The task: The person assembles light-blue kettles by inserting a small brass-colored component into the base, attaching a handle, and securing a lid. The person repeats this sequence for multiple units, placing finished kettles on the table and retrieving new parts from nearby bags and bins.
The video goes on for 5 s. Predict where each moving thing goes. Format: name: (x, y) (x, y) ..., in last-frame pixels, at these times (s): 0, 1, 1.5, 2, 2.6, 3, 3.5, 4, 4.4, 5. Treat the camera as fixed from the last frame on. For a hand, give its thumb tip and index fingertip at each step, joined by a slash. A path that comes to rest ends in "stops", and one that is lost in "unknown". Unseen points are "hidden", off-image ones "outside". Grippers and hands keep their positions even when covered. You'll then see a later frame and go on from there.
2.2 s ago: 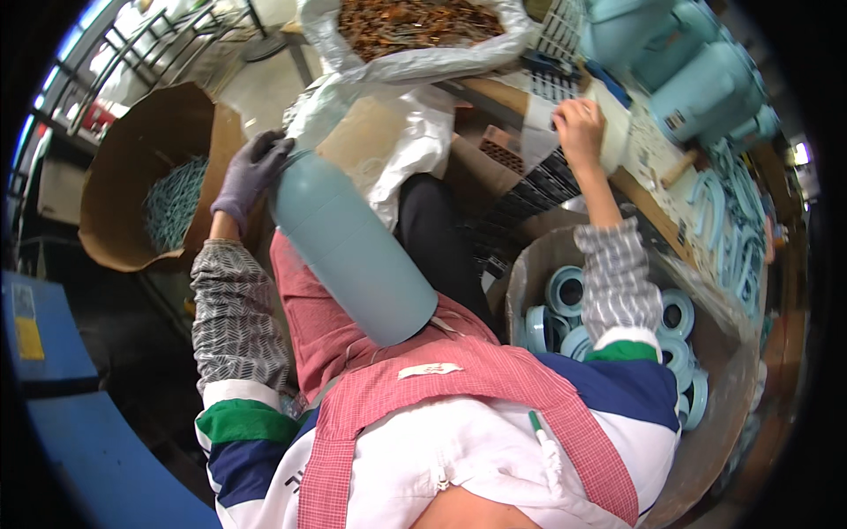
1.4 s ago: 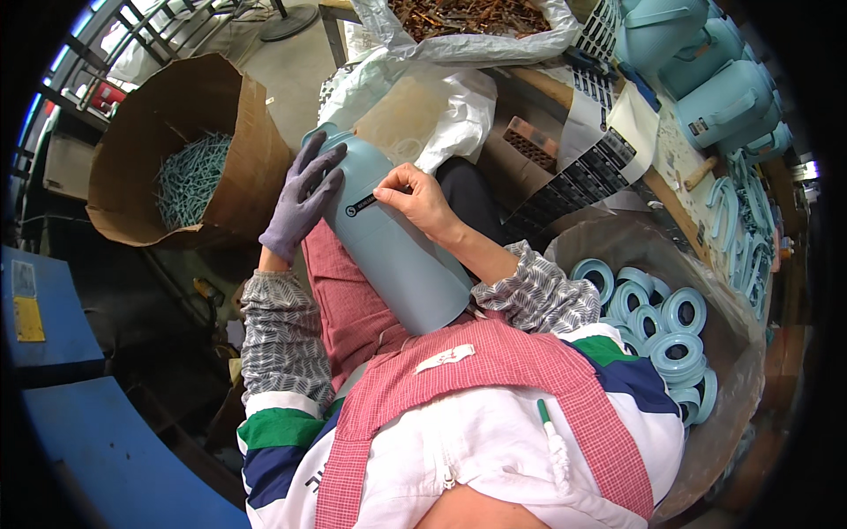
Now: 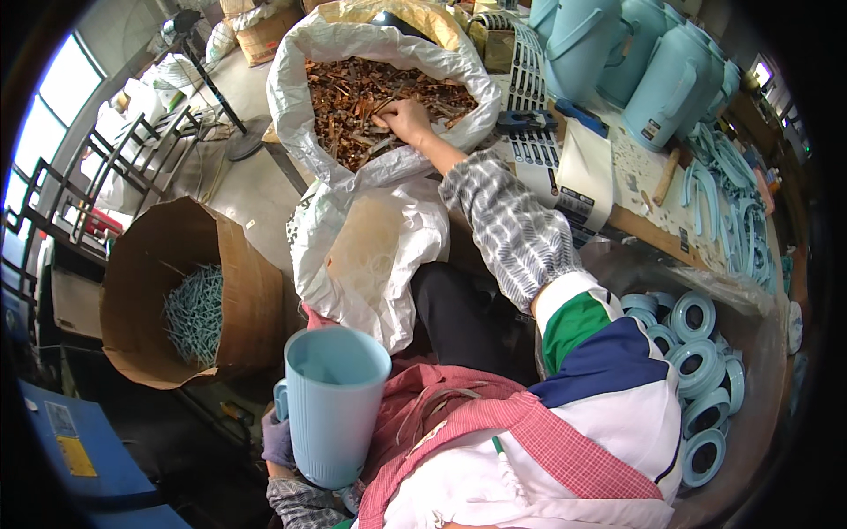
light-blue kettle body: (333, 403) (434, 385) (426, 397) (430, 389) (426, 396) (420, 406) (418, 403) (421, 390) (428, 392) (405, 375)
small copper-colored strip: hidden hidden hidden hidden (365, 343) (337, 335) (352, 358) (376, 341) hidden hidden
left hand: (298, 408)/(298, 402) (388, 354)/(383, 330) (369, 395)/(369, 361) (382, 379)/(377, 347) (367, 363)/(351, 341) (336, 358)/(336, 336) (341, 359)/(353, 340) (377, 361)/(377, 337) (379, 348)/(381, 344) (381, 417)/(371, 389)
right hand: (387, 111)/(382, 109) (374, 306)/(367, 303) (371, 193)/(371, 190) (390, 137)/(390, 132) (368, 342)/(361, 338) (377, 366)/(358, 358) (358, 369)/(340, 363) (397, 337)/(395, 332) (397, 341)/(397, 337) (360, 126)/(364, 116)

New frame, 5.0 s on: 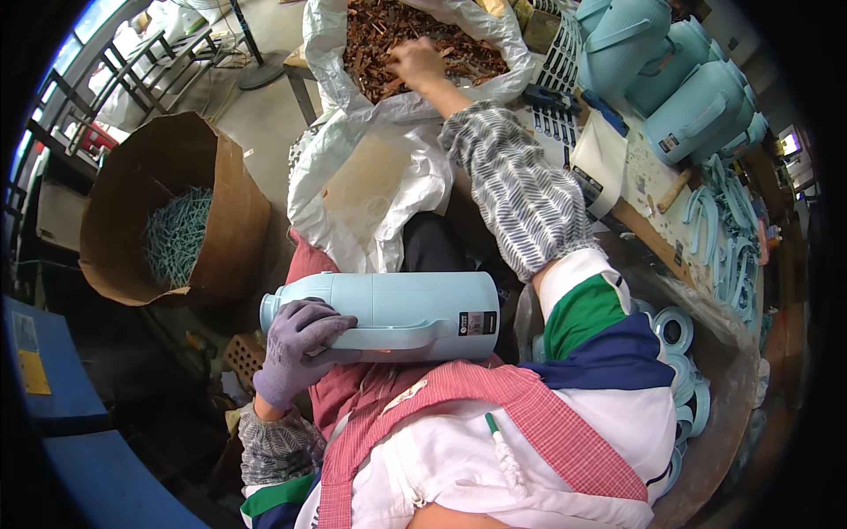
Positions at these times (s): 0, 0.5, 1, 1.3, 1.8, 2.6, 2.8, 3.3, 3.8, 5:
light-blue kettle body: (386, 315) (376, 348) (369, 339) (373, 342) (490, 315) (537, 220) (535, 220) (545, 224) (544, 222) (555, 223)
wooden-handled mallet: (674, 189) (674, 189) (674, 189) (674, 189) (674, 189) (669, 194) (634, 121) (600, 142) (605, 157) (668, 170)
small copper-colored strip: hidden hidden (355, 367) (366, 367) (502, 251) (551, 155) (547, 154) (559, 159) (557, 157) (569, 162)
left hand: (354, 358)/(349, 325) (344, 351)/(341, 332) (364, 388)/(333, 355) (364, 388)/(350, 358) (369, 289)/(370, 243) (440, 162)/(451, 133) (440, 168)/(449, 135) (444, 162)/(454, 138) (446, 160)/(457, 135) (463, 143)/(467, 136)
right hand: (383, 70)/(389, 62) (362, 345)/(352, 337) (375, 374)/(372, 365) (381, 380)/(372, 362) (518, 268)/(505, 253) (659, 198)/(673, 189) (629, 150)/(629, 140) (600, 156)/(607, 143) (603, 170)/(611, 157) (661, 171)/(670, 167)

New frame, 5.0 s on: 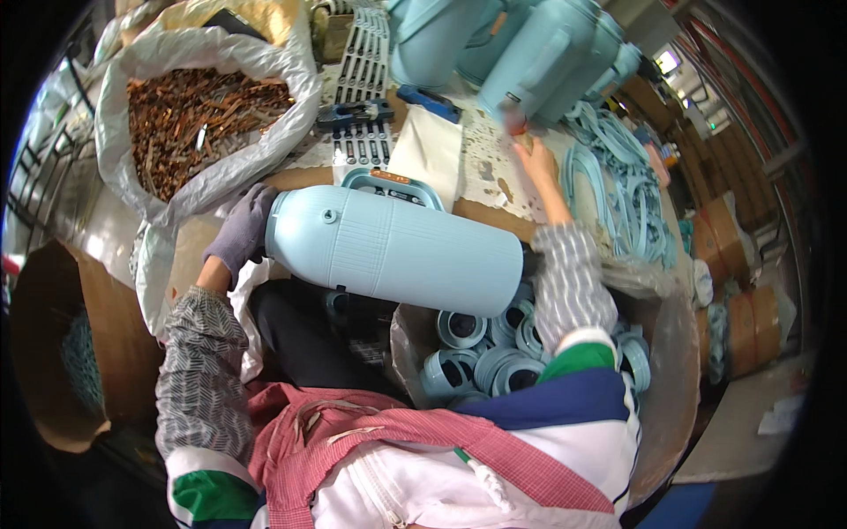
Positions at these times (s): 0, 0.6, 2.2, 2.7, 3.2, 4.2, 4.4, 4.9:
light-blue kettle body: (392, 249) (391, 248) (204, 403) (205, 408) (262, 472) (269, 468) (266, 478) (232, 495)
wooden-handled mallet: (523, 136) (423, 166) (512, 161) stops
round light-blue base cap: hidden hidden (305, 368) (205, 389) hidden hidden hidden hidden
U-shaped light-blue carry handle: hidden hidden hidden hidden hidden (632, 135) (215, 193) (152, 331)
small copper-colored strip: (389, 176) hidden (150, 397) (180, 396) (262, 388) (196, 382) (205, 392) hidden
left hand: (265, 204)/(271, 191) (265, 188)/(271, 192) (173, 474)/(176, 456) (178, 468)/(174, 451) (145, 462)/(135, 419) (261, 477)/(252, 498) (286, 488)/(271, 505) (167, 453)/(173, 423)
right hand: (512, 142)/(524, 133) (418, 173)/(435, 160) (325, 383)/(300, 352) (233, 424)/(208, 400) (268, 294)/(270, 290) (569, 167)/(555, 189) (284, 313)/(261, 306) (237, 405)/(221, 389)

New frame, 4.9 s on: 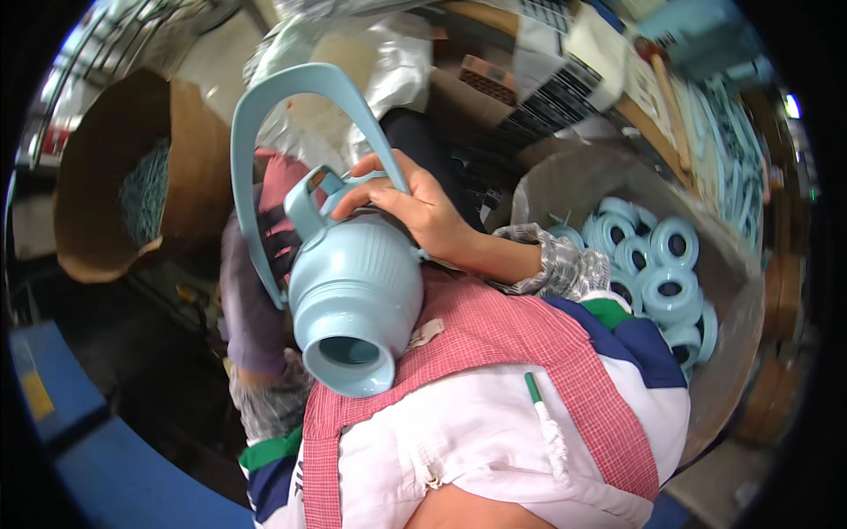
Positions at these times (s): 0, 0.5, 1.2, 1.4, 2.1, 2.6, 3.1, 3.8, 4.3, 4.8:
light-blue kettle body: (355, 284) (364, 296) (574, 5) (721, 76) (676, 9) stops
light-blue kettle body: hidden hidden hidden hidden hidden hidden (319, 378) (275, 209) (336, 190) (331, 189)
U-shaped light-blue carry handle: (304, 77) (297, 106) (469, 186) (673, 3) hidden hidden hidden hidden hidden hidden
rectangular black label: hidden hidden hidden hidden hidden hidden hidden (446, 183) (399, 234) (393, 236)
left hand: (251, 231)/(271, 202) (315, 252)/(317, 222) (307, 85)/(337, 64) (322, 142)/(339, 116) (340, 158)/(349, 139) (260, 335)/(256, 329) (315, 392)/(311, 403) (249, 227)/(260, 210) (345, 179)/(361, 169) (247, 103)/(246, 105)
right hand: (378, 189)/(358, 171) (406, 182)/(384, 170) (628, 22)/(626, 11) (763, 115)/(756, 117) (637, 33)/(660, 32) (619, 89)/(622, 85) (545, 86)/(545, 81) (448, 174)/(443, 150) (396, 225)/(384, 192) (393, 210)/(397, 180)

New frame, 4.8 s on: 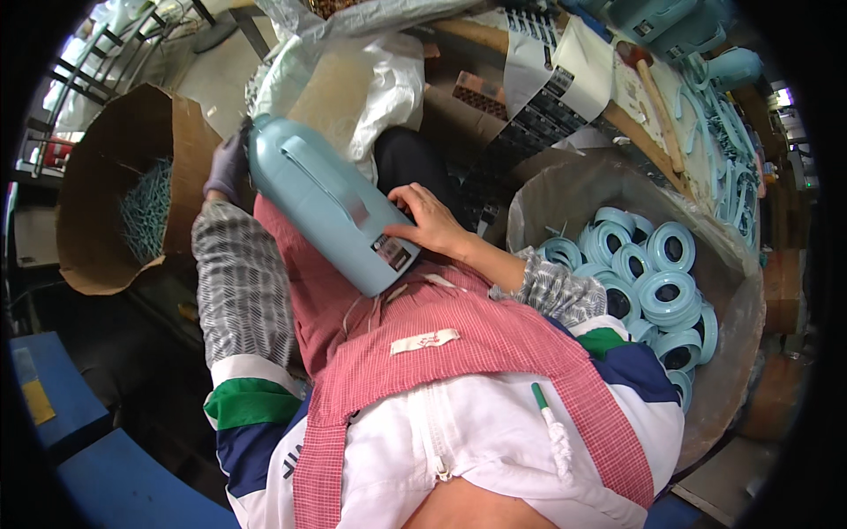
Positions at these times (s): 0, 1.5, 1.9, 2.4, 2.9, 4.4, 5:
light-blue kettle body: (331, 205) (43, 193) (362, 120) (355, 144) (370, 174) (279, 262) (308, 213)
rectangular black label: (392, 251) hidden hidden hidden hidden (392, 273) hidden
right hand: (392, 225)/(395, 196) (334, 126)/(337, 126) (449, 41)/(420, 38) (398, 121)/(382, 117) (396, 136)/(395, 135) (567, 82)/(571, 75) (547, 49)/(546, 47)

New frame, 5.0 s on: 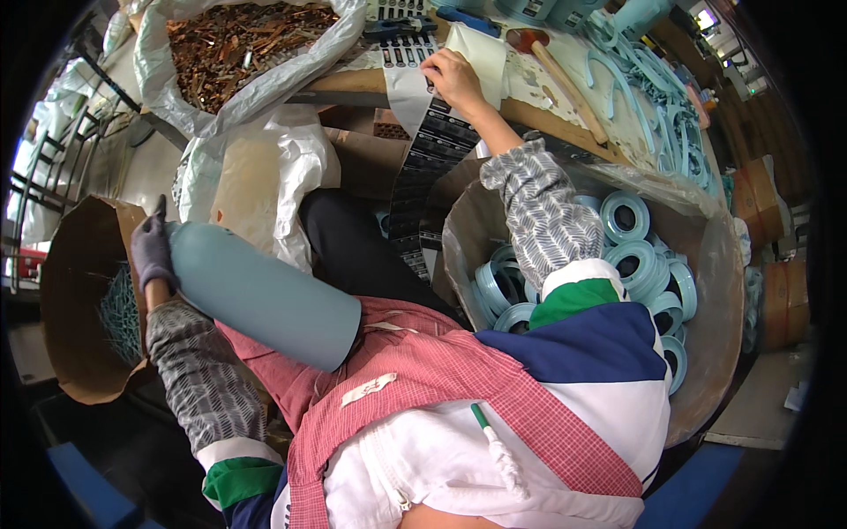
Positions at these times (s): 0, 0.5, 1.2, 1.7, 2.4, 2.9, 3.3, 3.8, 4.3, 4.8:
light-blue kettle body: (258, 294) (275, 293) (270, 289) (265, 295) (276, 291) (269, 365) (287, 338) (326, 339) (332, 339) (331, 315)
narrow black sticker: hidden (439, 79) (324, 182) (241, 284) (237, 280) hidden hidden hidden hidden hidden
small copper-colored strip: hidden hidden hidden hidden hidden hidden (239, 57) (264, 300) (271, 299) (281, 278)
left hand: (159, 203)/(164, 213) (178, 222)/(186, 237) (201, 259)/(186, 232) (214, 260)/(199, 232) (218, 280)/(196, 242) (222, 338)/(215, 319) (236, 349)/(233, 343) (268, 320)/(272, 302) (265, 307)/(272, 306) (267, 290)/(273, 295)
right hand: (427, 69)/(426, 67) (435, 73)/(432, 57) (337, 175)/(340, 172) (247, 273)/(250, 269) (258, 257)/(264, 238) (234, 94)/(226, 91) (239, 72)/(249, 60) (281, 293)/(274, 283) (282, 298)/(279, 287) (234, 71)/(232, 67)

